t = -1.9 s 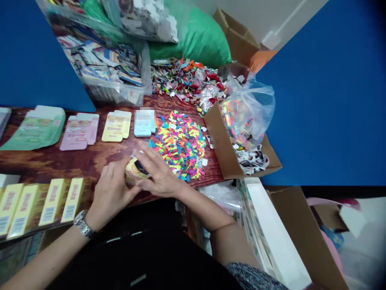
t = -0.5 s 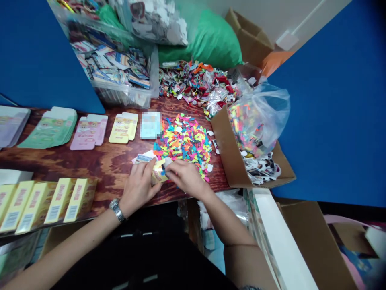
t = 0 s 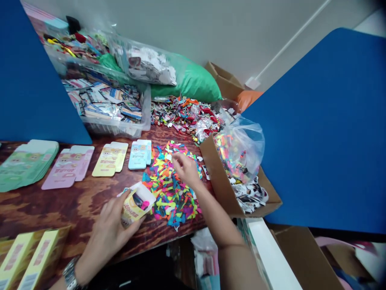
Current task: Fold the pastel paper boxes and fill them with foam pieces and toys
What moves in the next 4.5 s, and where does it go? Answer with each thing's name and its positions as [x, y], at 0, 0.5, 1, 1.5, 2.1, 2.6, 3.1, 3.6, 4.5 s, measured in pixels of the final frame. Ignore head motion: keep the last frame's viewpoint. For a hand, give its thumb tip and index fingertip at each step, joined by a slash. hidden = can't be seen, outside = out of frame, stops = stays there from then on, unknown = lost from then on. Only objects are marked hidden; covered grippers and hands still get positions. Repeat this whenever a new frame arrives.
yellow paper box: [135, 205] [133, 204] [133, 202] [134, 201] [134, 202] [134, 202] [131, 195] [112, 216] [100, 230]
left hand: [141, 214]/[130, 190] [136, 212]/[128, 191] [135, 211]/[128, 189] [136, 210]/[129, 189] [136, 212]/[129, 189] [136, 211]/[129, 189] [138, 205]/[125, 181] [128, 219]/[115, 194] [116, 234]/[92, 212]
right hand: [173, 160]/[170, 157] [188, 140]/[190, 136] [180, 136]/[182, 131] [176, 135]/[179, 132] [179, 134]/[178, 133] [186, 128]/[185, 131] [135, 174]/[132, 174] [121, 207]/[106, 202] [115, 233]/[98, 229]

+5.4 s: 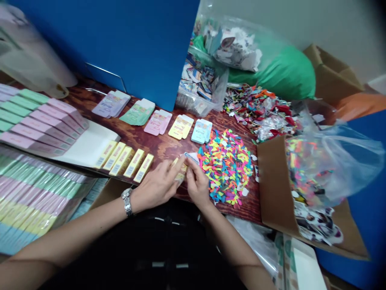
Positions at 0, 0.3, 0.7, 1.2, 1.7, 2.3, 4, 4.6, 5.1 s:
yellow paper box: [180, 170] [158, 165] [148, 172] [162, 156] [168, 156] [162, 154] [91, 117] stops
row of yellow paper boxes: [124, 160] [124, 160] [123, 161] [142, 160] [148, 161] [143, 161] [75, 137] stops
light blue paper box: [200, 131] [200, 131] [200, 131] [200, 131] [200, 131] [200, 131] [199, 131] [189, 139] [180, 150]
left hand: [176, 180]/[183, 155] [161, 178]/[170, 158] [110, 160]/[104, 146] [138, 179]/[140, 157] [149, 174]/[149, 158] [145, 173]/[145, 157] unknown
right hand: [186, 171]/[183, 158] [170, 170]/[168, 158] [153, 171]/[155, 158] [160, 171]/[163, 149] [158, 170]/[156, 154] [157, 170]/[162, 146] [193, 141]/[198, 126] [191, 155]/[187, 151] [190, 161]/[191, 150]

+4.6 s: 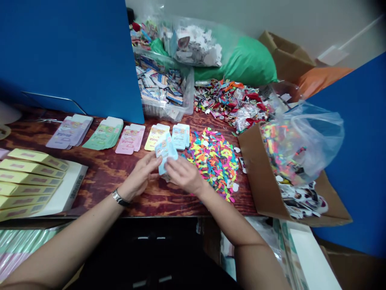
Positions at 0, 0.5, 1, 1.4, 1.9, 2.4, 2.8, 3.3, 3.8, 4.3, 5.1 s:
light blue paper box: [166, 152] [155, 168] [158, 177] [152, 178] [155, 183] [144, 189] [143, 181] [148, 181] [153, 181] [164, 185] [178, 183]
small printed card packet: [174, 172] [174, 172] [174, 172] [174, 172] [174, 172] [174, 172] [173, 173] [160, 177] hidden hidden hidden
bunch of colorful foam pieces: hidden hidden hidden hidden hidden hidden hidden hidden hidden [235, 185] [222, 173]
left hand: [164, 159]/[162, 153] [163, 178]/[150, 160] [160, 185]/[158, 170] [157, 185]/[149, 159] [155, 186]/[154, 163] [156, 198]/[137, 165] [152, 190]/[142, 167] [152, 188]/[146, 173] [157, 190]/[151, 169] [166, 194]/[162, 171] [177, 193]/[173, 172]
right hand: [170, 171]/[165, 166] [167, 180]/[165, 169] [168, 172]/[162, 166] [160, 178]/[153, 172] [159, 183]/[160, 163] [161, 178]/[158, 169] [174, 182]/[181, 171] [168, 178]/[163, 176] [210, 176]/[207, 172] [230, 185]/[233, 181] [219, 173]/[220, 177]

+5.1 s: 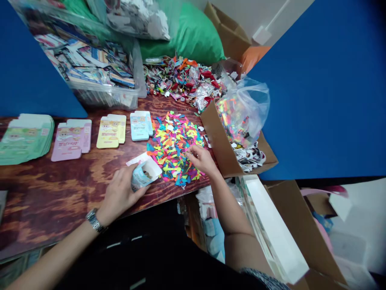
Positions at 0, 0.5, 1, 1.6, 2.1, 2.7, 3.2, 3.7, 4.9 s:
light blue paper box: [145, 173] [147, 169] [144, 163] [145, 162] [145, 162] [144, 163] [144, 163] [127, 156] [106, 183]
bunch of colorful foam pieces: [189, 152] [151, 161] [151, 157] [152, 157] [151, 157] [150, 158] [150, 158] [131, 150] hidden
small toy in clear wrapper: hidden hidden hidden hidden [192, 105] [178, 108] [176, 108] [162, 105] [115, 173]
left hand: [148, 183]/[140, 164] [151, 177]/[145, 159] [147, 171]/[140, 151] [147, 169]/[142, 150] [146, 169]/[140, 150] [145, 170]/[140, 151] [145, 171]/[138, 151] [133, 163]/[121, 144] [116, 190]/[97, 160]
right hand: [186, 153]/[188, 156] [156, 169]/[149, 166] [175, 126]/[173, 123] [181, 109]/[178, 103] [191, 107]/[195, 99] [179, 104]/[182, 105] [175, 110]/[177, 107] [164, 103]/[167, 98] [117, 174]/[108, 176]

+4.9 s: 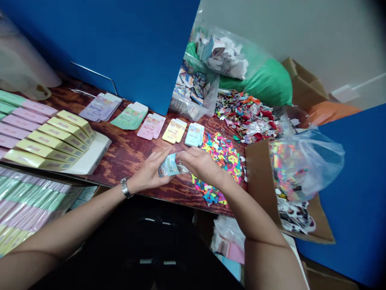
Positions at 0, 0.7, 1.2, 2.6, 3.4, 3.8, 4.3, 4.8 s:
right hand: [180, 163]/[175, 162] [187, 166]/[182, 156] [185, 166]/[181, 157] [185, 164]/[178, 158] [191, 165]/[188, 163] [180, 165]/[174, 162] [178, 169]/[173, 164] [185, 166]/[183, 154]

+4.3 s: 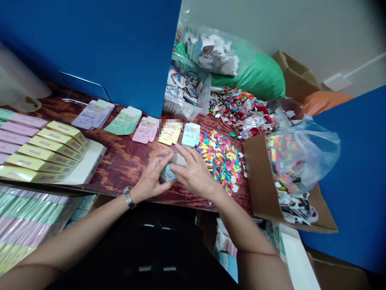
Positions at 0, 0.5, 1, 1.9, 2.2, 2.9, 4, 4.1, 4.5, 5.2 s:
light blue paper box: [171, 170] [170, 168] [170, 168] [165, 166] [161, 165] [163, 167] [97, 170] stops
light blue paper box: [190, 135] [190, 135] [190, 135] [190, 135] [190, 135] [190, 135] [192, 135] [190, 135] [177, 156] [175, 167]
left hand: [171, 178]/[173, 153] [172, 178]/[171, 155] [172, 176]/[168, 149] [168, 176]/[159, 147] [165, 176]/[154, 148] [164, 173]/[160, 154] [148, 162]/[141, 137] [168, 162]/[160, 136] [179, 164]/[169, 142] [171, 173]/[172, 150]
right hand: [175, 171]/[170, 166] [182, 167]/[178, 155] [179, 167]/[172, 160] [164, 171]/[168, 150] [164, 174]/[170, 148] [163, 168]/[160, 152] [195, 130]/[192, 124] [195, 130]/[191, 127] [182, 155]/[180, 145] [180, 160]/[175, 158]

